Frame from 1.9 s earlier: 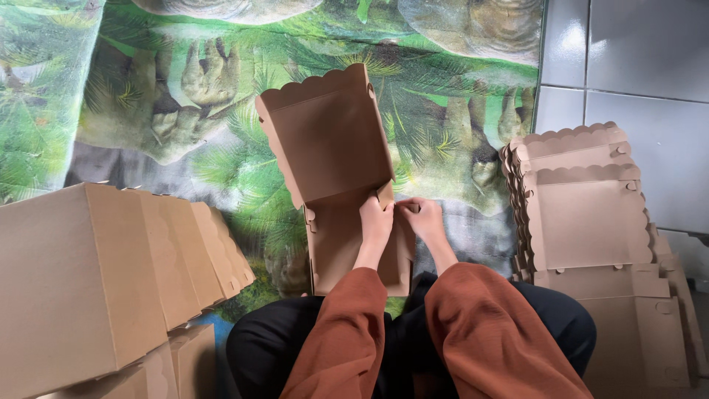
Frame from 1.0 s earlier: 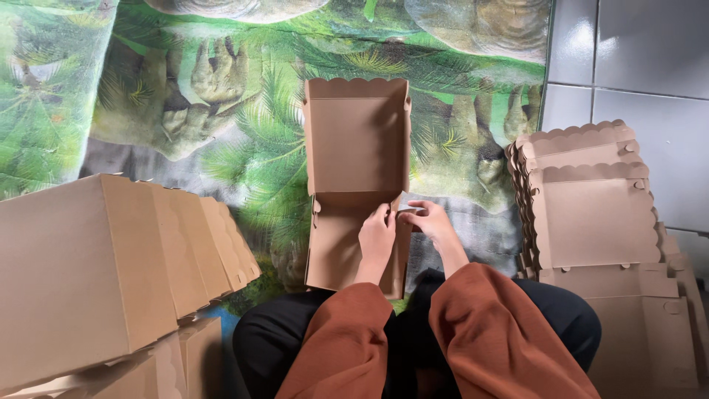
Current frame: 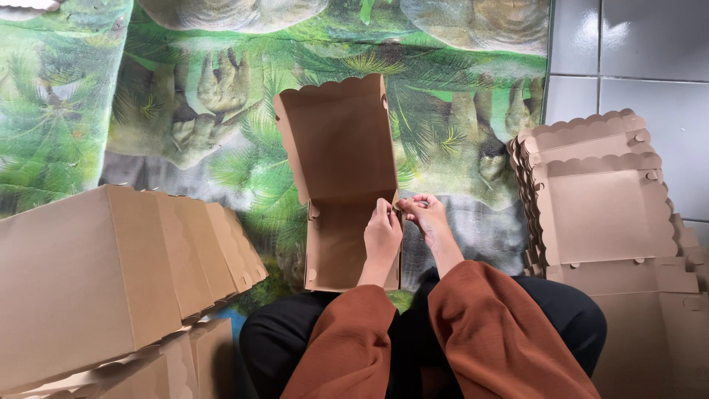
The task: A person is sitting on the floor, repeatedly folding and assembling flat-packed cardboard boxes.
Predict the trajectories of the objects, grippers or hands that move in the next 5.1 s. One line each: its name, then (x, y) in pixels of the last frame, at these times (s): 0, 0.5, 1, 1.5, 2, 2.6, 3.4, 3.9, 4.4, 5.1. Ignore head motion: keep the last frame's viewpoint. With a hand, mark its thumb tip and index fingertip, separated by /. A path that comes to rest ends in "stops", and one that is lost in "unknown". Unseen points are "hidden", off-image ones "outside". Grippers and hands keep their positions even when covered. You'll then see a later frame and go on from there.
brown cardboard box with scalloped lid: (346, 188) (349, 189) (351, 190) (346, 192) (348, 193) (354, 190) (344, 250) (360, 269) (366, 264) (360, 244)
left hand: (392, 215)/(390, 212) (393, 216)/(394, 214) (395, 217)/(392, 214) (392, 201)/(388, 203) (384, 207)/(391, 207) (328, 239)/(330, 232) (282, 243)/(279, 234) (302, 308)/(302, 312) (312, 303)/(310, 298) (374, 303)/(378, 301)
right hand: (400, 201)/(414, 199) (400, 201)/(413, 200) (400, 199)/(412, 198) (397, 199)/(407, 197) (387, 204)/(399, 201) (386, 206)/(409, 196) (424, 217)/(403, 209) (434, 250)/(418, 240) (384, 326)/(370, 302) (396, 290)/(399, 283)

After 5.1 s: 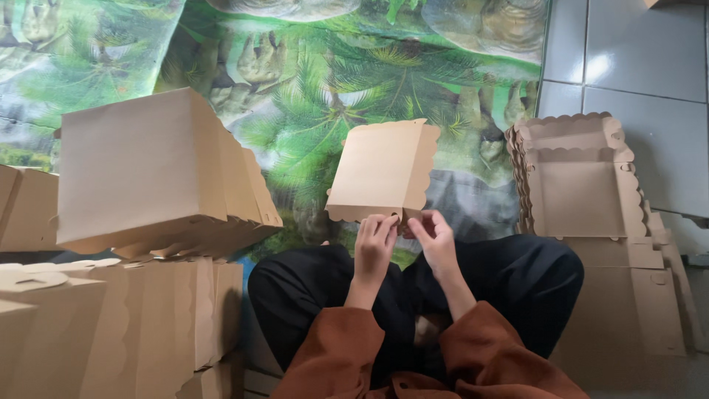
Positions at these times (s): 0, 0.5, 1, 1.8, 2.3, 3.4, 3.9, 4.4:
brown cardboard box with scalloped lid: (382, 175) (383, 167) (384, 169) (383, 176) (382, 175) (377, 187) (377, 181) (385, 153)
left hand: (391, 224)/(395, 220) (396, 213)/(394, 212) (391, 211)/(391, 212) (393, 218)/(393, 219) (390, 228)/(382, 231) (388, 228)/(387, 227) (384, 220)/(381, 218) (397, 206)/(384, 176)
right hand: (408, 220)/(411, 217) (401, 215)/(405, 210) (399, 219)/(404, 215) (399, 223)/(399, 218) (402, 218)/(399, 217) (423, 211)/(422, 207) (438, 184)/(428, 160) (424, 193)/(422, 175)

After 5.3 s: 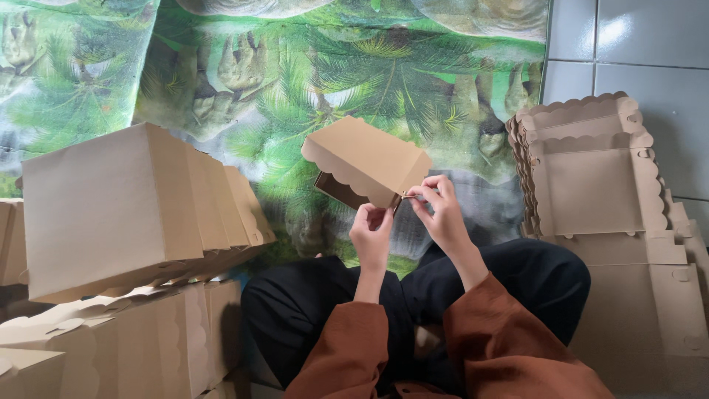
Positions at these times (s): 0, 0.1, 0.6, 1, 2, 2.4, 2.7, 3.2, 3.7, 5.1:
brown cardboard box with scalloped lid: (364, 166) (364, 166) (366, 168) (365, 167) (369, 172) (368, 174) (369, 174) (361, 174) (356, 172) (232, 94)
left hand: (391, 208)/(384, 210) (391, 207)/(384, 208) (397, 208)/(390, 210) (398, 211)/(392, 211) (397, 226)/(394, 228) (316, 200)/(306, 202) (327, 172)/(323, 175) (315, 183)/(304, 172) (310, 189)/(303, 182) (304, 206)/(309, 203)
right hand: (412, 197)/(410, 196) (408, 199)/(408, 198) (407, 200)/(406, 200) (401, 206)/(401, 207) (395, 211)/(415, 201) (381, 213)/(412, 194) (380, 212)/(405, 191) (374, 210)/(401, 186) (374, 208)/(396, 183) (285, 165)/(301, 130)

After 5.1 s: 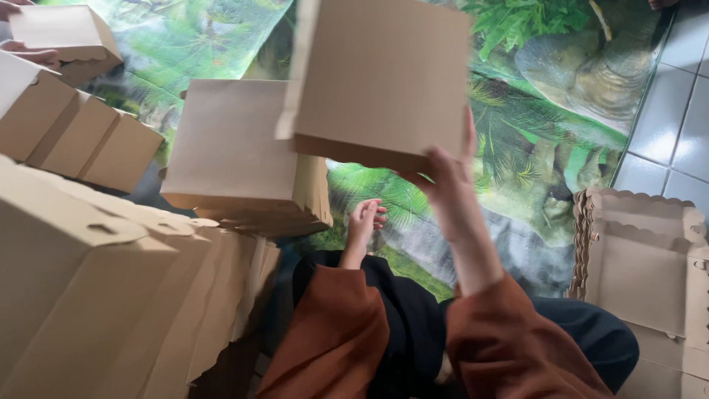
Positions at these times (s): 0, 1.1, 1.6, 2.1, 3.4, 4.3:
brown cardboard box with scalloped lid: (379, 83) (249, 114) stops
flat scalloped cardboard box blank: (642, 335) (642, 335) (636, 345) (681, 339) (434, 176) (436, 168)
left hand: (373, 202)/(377, 201) (382, 214)/(386, 211) (397, 216)/(401, 213) (468, 250)/(472, 250) (384, 229)/(374, 224) (388, 230)/(383, 226)
right hand: (432, 150)/(449, 128) (599, 293)/(597, 273) (550, 398)/(584, 383) outside (457, 239)/(460, 229) (393, 280)/(397, 266)

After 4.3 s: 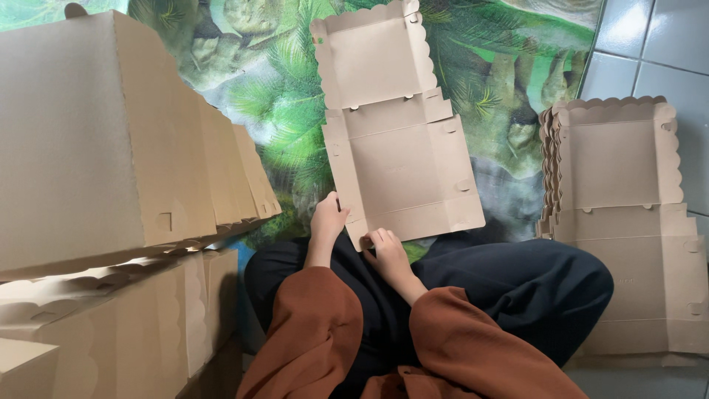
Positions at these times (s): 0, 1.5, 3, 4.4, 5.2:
flat scalloped cardboard box blank: (389, 120) (379, 117) (394, 107) (380, 100) (376, 101)
left hand: (347, 208)/(341, 202) (365, 210)/(357, 196) (382, 235)/(385, 209) (362, 188)/(359, 188) (363, 189)/(359, 188)
right hand: (366, 253)/(367, 239) (372, 202)/(373, 208) (434, 242)/(442, 204) (375, 187)/(377, 189) (370, 187)/(371, 187)

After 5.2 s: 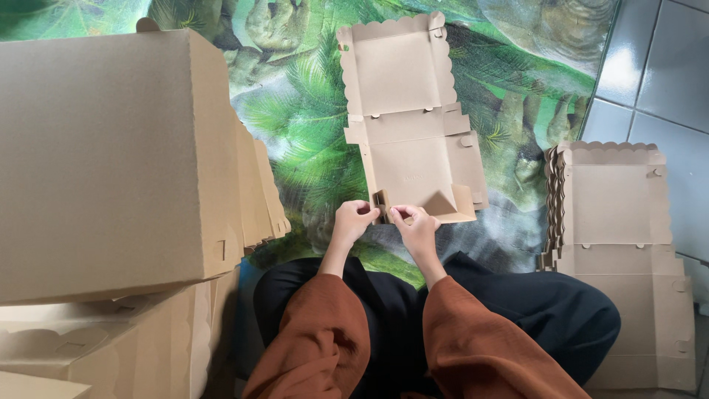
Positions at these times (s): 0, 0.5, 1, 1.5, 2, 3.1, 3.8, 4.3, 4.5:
flat scalloped cardboard box blank: (405, 127) (405, 128) (406, 127) (404, 127) (406, 127) (407, 127) (407, 127) (412, 147) (415, 169)
left hand: (380, 211)/(375, 209) (381, 212)/(377, 209) (383, 213)/(377, 209) (384, 216)/(379, 211) (381, 215)/(380, 210) (392, 211)/(381, 211) (381, 212)/(371, 212) (374, 235)/(370, 244) (370, 248)/(367, 258)
right hand: (391, 210)/(391, 211) (390, 214)/(390, 203) (390, 212)/(388, 202) (389, 215)/(386, 206) (390, 213)/(391, 205) (390, 214)/(386, 205) (429, 203)/(419, 196) (521, 256)/(514, 243) (498, 262)/(491, 253)

